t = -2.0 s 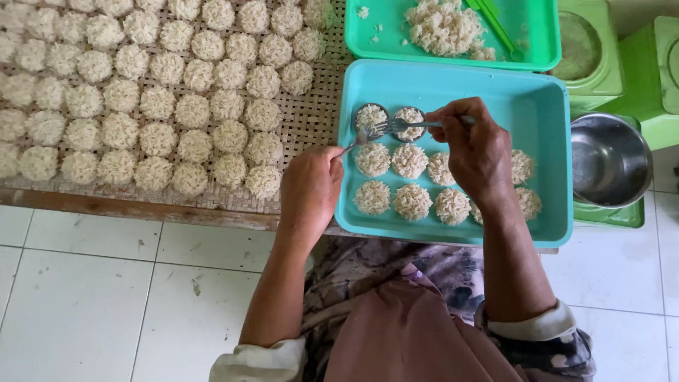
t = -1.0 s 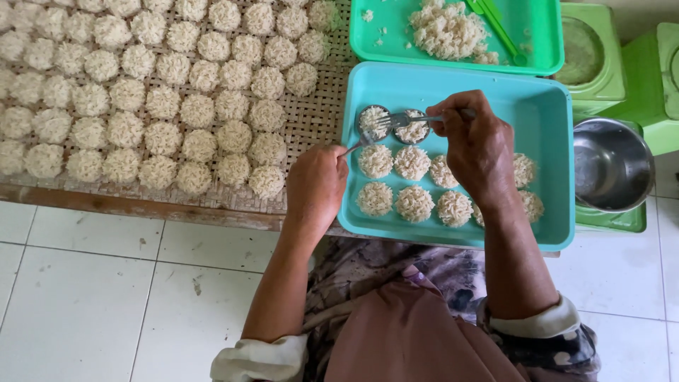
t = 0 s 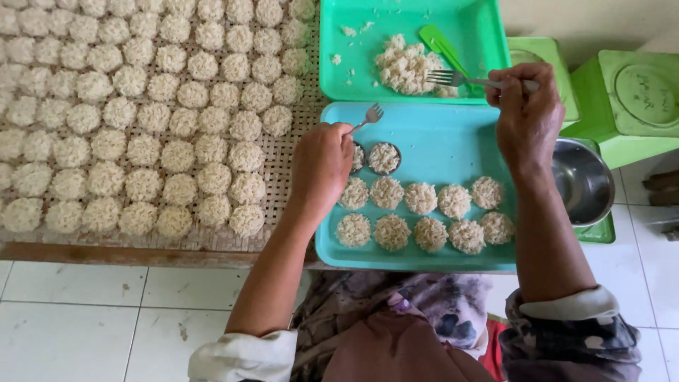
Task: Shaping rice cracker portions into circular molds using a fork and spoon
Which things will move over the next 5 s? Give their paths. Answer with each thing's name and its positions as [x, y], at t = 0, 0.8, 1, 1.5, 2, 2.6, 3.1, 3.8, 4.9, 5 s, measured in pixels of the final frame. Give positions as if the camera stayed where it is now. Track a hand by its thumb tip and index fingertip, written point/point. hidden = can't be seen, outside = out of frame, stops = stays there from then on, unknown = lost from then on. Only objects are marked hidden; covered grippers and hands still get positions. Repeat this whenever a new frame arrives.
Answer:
large metal fork: [480, 82] [469, 66] [474, 65] [431, 138] [412, 162] [432, 156] [426, 157] [421, 148] [427, 143] [421, 141]
small metal fork: [359, 126] [393, 85] [402, 76] [358, 159] [349, 171] [354, 171] [349, 175] [349, 169] stops
clump of sticky rice: hidden hidden [423, 64] [389, 138] [382, 158] stops
left hand: [347, 138]/[348, 136] [393, 89]/[393, 105] [394, 85]/[395, 102] [344, 172]/[347, 163] [336, 185]/[341, 175] [341, 184]/[348, 174] [337, 189]/[341, 179] [340, 181]/[343, 173] stops
right hand: [510, 81]/[509, 76] [484, 56]/[483, 59] [494, 57]/[493, 58] [447, 142]/[441, 137] [422, 171]/[417, 172] [450, 160]/[445, 160] [448, 155]/[444, 157] [442, 146]/[435, 145] [448, 144]/[438, 143] [438, 142]/[430, 140]

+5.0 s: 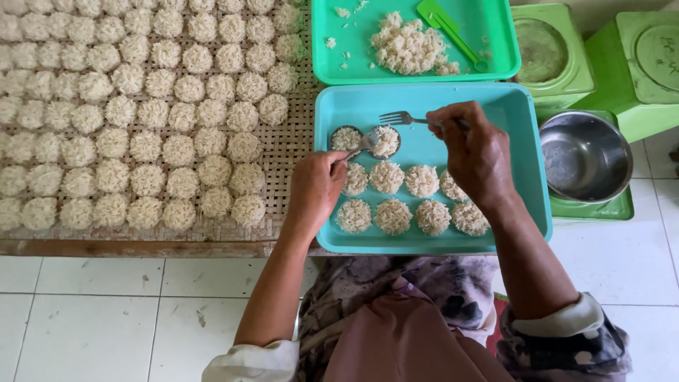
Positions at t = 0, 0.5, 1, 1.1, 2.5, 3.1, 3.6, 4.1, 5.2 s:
large metal fork: [426, 121] [416, 128] [425, 126] [427, 125] [438, 131] [436, 132] [421, 129] [417, 136] [437, 128]
small metal fork: [354, 153] [340, 153] [346, 155] [346, 154] [348, 161] [347, 159] [349, 154] [338, 159] [357, 153]
left hand: [344, 166]/[348, 158] [329, 165]/[334, 156] [336, 167]/[340, 158] [334, 165]/[338, 156] [339, 175]/[343, 168] [338, 170]/[342, 163] [340, 168]/[345, 159] [328, 170]/[333, 161] [348, 170]/[350, 162]
right hand: [445, 121]/[436, 119] [436, 127]/[425, 122] [450, 119]/[439, 120] [450, 118]/[439, 118] [465, 124]/[453, 124] [464, 125]/[454, 126] [444, 125]/[431, 123] [444, 132]/[433, 132] [457, 125]/[450, 127]

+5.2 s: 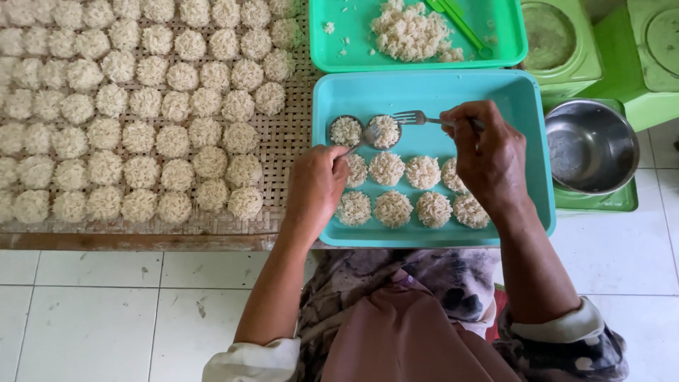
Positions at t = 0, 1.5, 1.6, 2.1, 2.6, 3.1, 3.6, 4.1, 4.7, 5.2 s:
large metal fork: [438, 121] [416, 109] [409, 115] [409, 117] [438, 123] [457, 20] [429, 11] [464, 1] [482, 33] [501, 14]
small metal fork: [355, 146] [347, 149] [347, 148] [336, 143] [352, 148] [358, 66] [365, 57] [371, 37] [387, 55] [398, 34]
left hand: [346, 164]/[349, 155] [339, 163]/[343, 156] [338, 163]/[343, 155] [327, 156]/[333, 148] [345, 163]/[349, 154] [353, 72]/[356, 82] [355, 63]/[358, 81] [366, 48]/[369, 56] [381, 66]/[385, 63] [391, 48]/[398, 36]
right hand: [459, 117]/[452, 119] [434, 105]/[426, 105] [422, 113]/[414, 111] [425, 112]/[417, 112] [462, 116]/[456, 118] [479, 12]/[477, 9] outside/[436, 5] outside [519, 19]/[515, 15] [548, 5]/[544, 1]

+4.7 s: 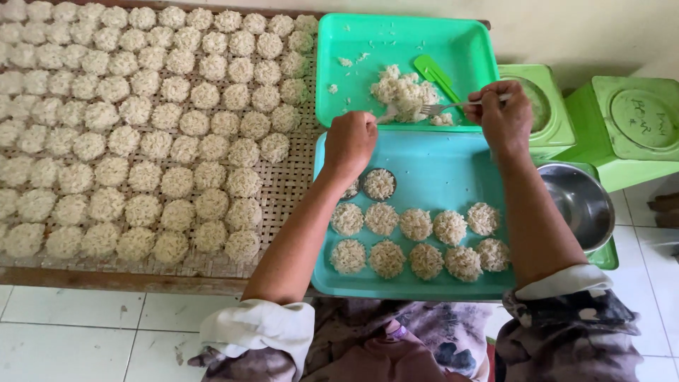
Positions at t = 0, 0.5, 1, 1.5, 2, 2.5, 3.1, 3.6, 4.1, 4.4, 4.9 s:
large metal fork: [460, 104] [476, 90] [473, 90] [470, 88] [460, 97] [459, 98] [423, 133] [382, 158] [388, 153] [403, 155] [382, 157]
small metal fork: [378, 119] [387, 103] [391, 98] [371, 118] [384, 115] [378, 113] [309, 143] [320, 187] [313, 188] [304, 188] [306, 198]
clump of sticky rice: hidden [419, 80] [425, 65] [423, 60] [415, 72] [414, 75] [373, 134] [340, 175] stops
left hand: [372, 128]/[376, 125] [381, 115]/[387, 104] [380, 114]/[384, 103] [365, 129]/[369, 122] [375, 129]/[379, 121] [372, 126]/[376, 117] [297, 156]/[303, 150] [309, 202]/[313, 193] [304, 202]/[309, 192] [291, 203]/[295, 192] [296, 210]/[301, 202]
right hand: [492, 94]/[488, 92] [514, 85]/[511, 82] [514, 92]/[512, 93] [509, 94]/[507, 93] [497, 102]/[496, 100] [497, 104]/[494, 102] [464, 123]/[462, 123] [400, 146]/[392, 147] [410, 144]/[399, 145] [432, 144]/[425, 144] [411, 146]/[400, 149]

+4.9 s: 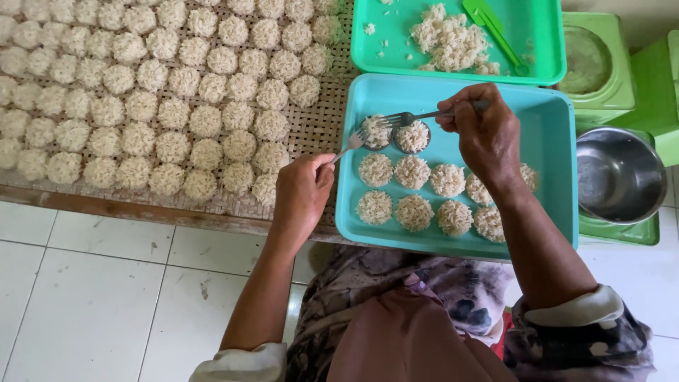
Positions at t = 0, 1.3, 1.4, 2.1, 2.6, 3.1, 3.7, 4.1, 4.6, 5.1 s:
large metal fork: [429, 115] [426, 127] [427, 128] [426, 124] [420, 113] [412, 117] [426, 123] [427, 118] [414, 115] [417, 117]
small metal fork: [339, 155] [352, 149] [352, 151] [343, 153] [343, 152] [343, 152] [349, 148] [349, 151] [347, 152] [346, 146]
right hand: [465, 104]/[452, 106] [454, 123]/[445, 122] [452, 123]/[443, 122] [453, 113]/[445, 115] [449, 104]/[441, 108] [433, 117]/[424, 115] [452, 121]/[439, 118] [458, 118]/[443, 117] [438, 117]/[427, 115] [440, 118]/[429, 115]

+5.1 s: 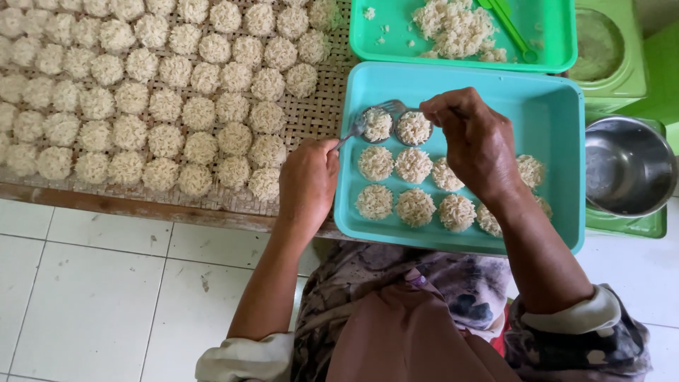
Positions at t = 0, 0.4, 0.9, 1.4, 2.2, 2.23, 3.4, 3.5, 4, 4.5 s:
large metal fork: [417, 109] [412, 107] [407, 114] [404, 117] [409, 131] [409, 132] [421, 110] [418, 111] [419, 113] [412, 124]
right hand: [441, 110]/[429, 106] [438, 107]/[426, 106] [432, 114]/[418, 110] [427, 116]/[416, 114] [438, 125]/[429, 125] [437, 124]/[428, 125] [450, 103]/[442, 104] [444, 108]/[436, 107] [450, 113]/[435, 112] [444, 122]/[433, 122]

